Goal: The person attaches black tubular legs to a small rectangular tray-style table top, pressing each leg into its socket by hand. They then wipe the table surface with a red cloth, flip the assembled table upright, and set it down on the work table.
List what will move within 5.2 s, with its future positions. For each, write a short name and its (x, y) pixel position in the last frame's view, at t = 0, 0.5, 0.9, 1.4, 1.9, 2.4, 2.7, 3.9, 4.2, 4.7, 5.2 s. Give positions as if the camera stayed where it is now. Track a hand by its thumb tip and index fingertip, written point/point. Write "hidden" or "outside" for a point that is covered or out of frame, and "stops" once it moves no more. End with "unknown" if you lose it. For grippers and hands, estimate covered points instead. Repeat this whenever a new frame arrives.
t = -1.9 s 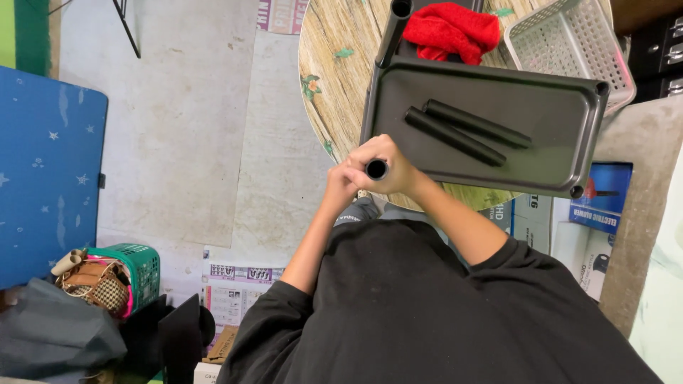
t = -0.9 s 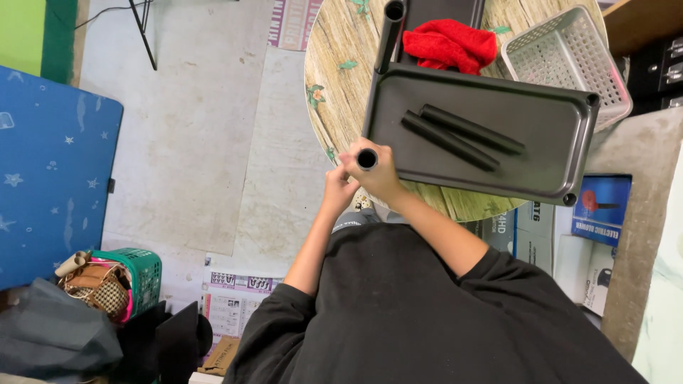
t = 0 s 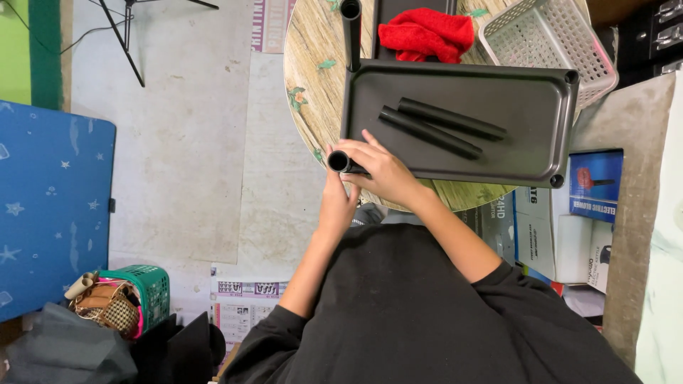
black tubular leg: (430, 132) (431, 126) (492, 118) (647, 42) (654, 15) (623, 26) outside (680, 34) (645, 43) (647, 48) (652, 47)
black tray rack base: (457, 123) (457, 123) (457, 123) (457, 123) (457, 123) (457, 123) (457, 123) (457, 120) (466, 119) (469, 122) (472, 118)
left hand: (355, 177)/(339, 152) (393, 183)/(381, 173) (479, 152)/(468, 136) (611, 69)/(610, 35) (601, 50)/(626, 11) (568, 71)/(566, 50) (569, 86)/(566, 60) (546, 90)/(555, 77) (555, 81)/(564, 71) (556, 82)/(564, 64) (561, 84)/(565, 65)
right hand: (342, 177)/(340, 155) (441, 136)/(447, 113) (492, 144)/(502, 127) (581, 99)/(603, 63) (572, 65)/(599, 22) (572, 68)/(588, 39) (606, 39)/(611, 41) (599, 64)/(611, 72) (584, 39)/(596, 62) (603, 30)/(610, 56) (584, 54)/(600, 66)

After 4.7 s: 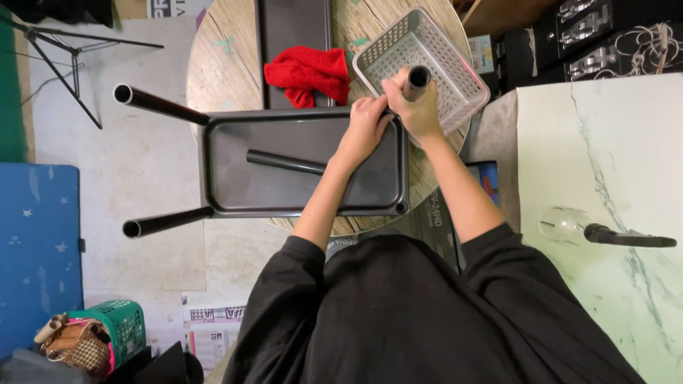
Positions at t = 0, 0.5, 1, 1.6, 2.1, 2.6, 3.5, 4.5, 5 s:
black tubular leg: (412, 91) (417, 72) (424, 73) (407, 118) (421, 158) stops
black tubular leg: (297, 164) (297, 164) (297, 164) (297, 164) (311, 177) (449, 178) (409, 218) (410, 217) (417, 195)
black tray rack base: (305, 162) (303, 160) (304, 159) (300, 168) (300, 168) (300, 168) (300, 161) (299, 157) (301, 146)
left hand: (391, 112)/(392, 96) (392, 114)/(389, 98) (389, 115)/(392, 96) (375, 115)/(374, 100) (351, 196)/(359, 181) (398, 223)/(406, 216) (394, 218)/(391, 204) (392, 212)/(385, 202) (397, 203)/(390, 190)
right hand: (393, 71)/(407, 92) (382, 94)/(399, 102) (395, 71)/(401, 89) (385, 107)/(406, 82) (387, 161)/(386, 155) (427, 193)/(426, 172) (382, 215)/(393, 220) (385, 202)/(395, 212) (399, 177)/(407, 192)

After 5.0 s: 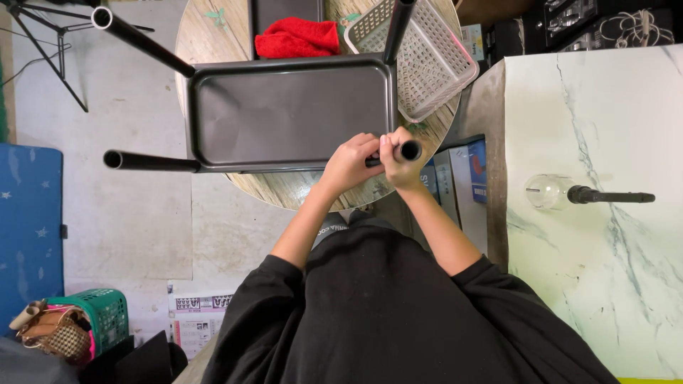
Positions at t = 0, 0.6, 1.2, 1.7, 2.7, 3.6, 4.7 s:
black tubular leg: (402, 154) (408, 129) (420, 124) stops
black tray rack base: (291, 114) (292, 105) (291, 108) (310, 109) stops
black tray top with green corner caps: (286, 11) (286, 11) (286, 11) (286, 11) (286, 11) (300, 31) outside
red cloth: (297, 38) (297, 38) (297, 38) (297, 38) (297, 38) (312, 56) outside
left hand: (384, 166)/(377, 152) (389, 146)/(380, 139) (384, 151)/(381, 136) (223, 131)/(215, 109) (263, 20)/(267, 21) (292, 83)/(288, 80) outside
right hand: (385, 136)/(393, 152) (385, 115)/(393, 134) (384, 129)/(423, 106) (232, 132)/(216, 119) (285, 40)/(287, 33) (315, 75)/(310, 71) outside

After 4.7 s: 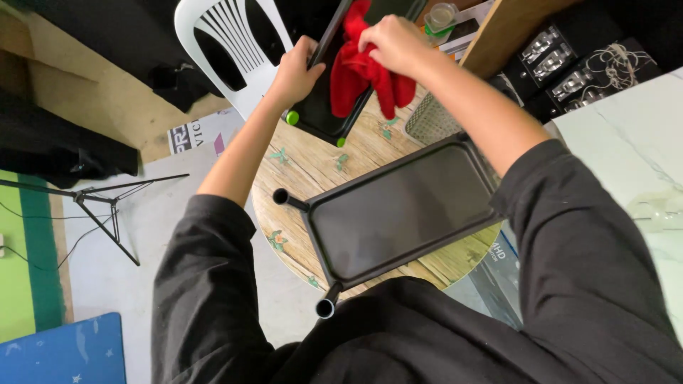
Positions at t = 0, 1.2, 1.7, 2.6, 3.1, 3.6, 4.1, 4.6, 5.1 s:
black tray top with green corner caps: (347, 66) (509, 12) (516, 2) (534, 91) (490, 152) (461, 167) (432, 157) (440, 142) (436, 145)
red cloth: (368, 70) (538, 135) (538, 135) (538, 135) (538, 135) (538, 135) hidden hidden hidden
left hand: (323, 64)/(314, 49) (388, 25)/(403, 5) outside (357, 63)/(359, 40) (342, 92)/(334, 73) (298, 145)/(277, 142) (286, 145)/(290, 144) (280, 139)/(286, 137) (286, 141)/(285, 136)
right hand: (374, 52)/(364, 48) (476, 54)/(499, 28) (485, 22)/(472, 25) (555, 88)/(520, 99) (498, 154)/(474, 154) (495, 173)/(469, 172) (468, 220)/(458, 239) (307, 142)/(287, 125) (308, 128)/(271, 129)

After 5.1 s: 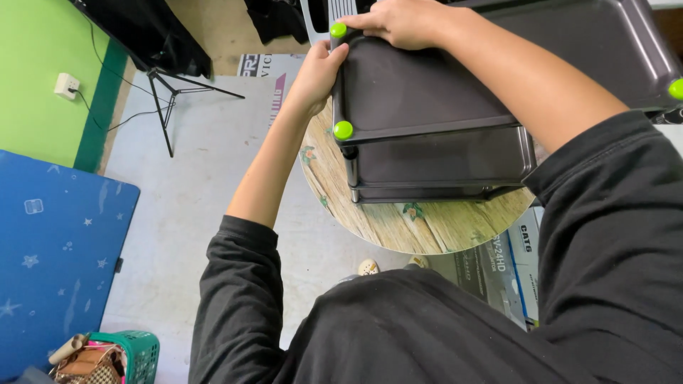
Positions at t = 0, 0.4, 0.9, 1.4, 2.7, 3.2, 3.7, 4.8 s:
black tray top with green corner caps: (496, 66) (492, 81) (481, 94) (483, 98) (479, 97) (483, 100) (471, 107) (478, 86)
left hand: (346, 49)/(346, 48) (348, 56)/(347, 54) (351, 65)/(344, 56) (347, 63)/(346, 57) (339, 172)/(345, 146) (324, 139)/(314, 108) (540, 51)/(540, 35) (604, 32)/(635, 29)
right hand: (373, 36)/(339, 24) (378, 44)/(345, 32) (376, 51)/(343, 40) (375, 52)/(342, 38) (382, 50)/(344, 38) (379, 63)/(361, 35) (564, 16)/(564, 22) (568, 59)/(571, 38)

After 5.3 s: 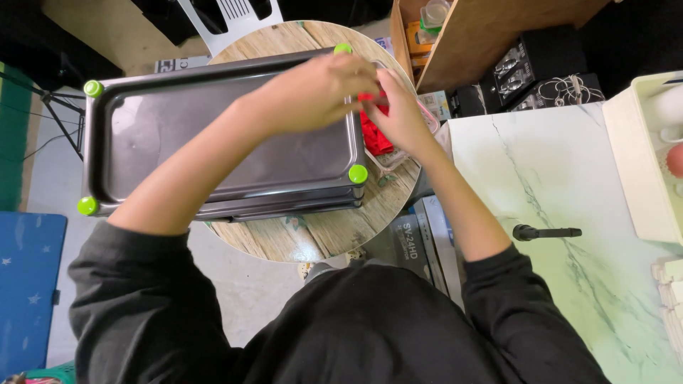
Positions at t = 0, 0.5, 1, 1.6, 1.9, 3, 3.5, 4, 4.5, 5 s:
black tray top with green corner caps: (222, 130) (217, 129) (208, 131) (215, 126) (215, 126) (234, 137) (227, 154) (258, 140) stops
left hand: (356, 109)/(373, 90) (356, 208)/(365, 134) (363, 194)/(347, 134) (374, 209)/(349, 129) (369, 131)/(347, 54) (362, 34)/(365, 29) (292, 41)/(283, 28) (106, 101)/(98, 75) (133, 108)/(161, 98) (131, 101)/(156, 87)
right hand: (363, 103)/(364, 72) (379, 179)/(364, 149) (365, 181)/(357, 142) (387, 132)/(372, 126) (375, 43)/(359, 34) (374, 53)/(362, 48) (295, 46)/(291, 28) (101, 87)/(115, 78) (100, 100)/(116, 106) (96, 90)/(124, 100)

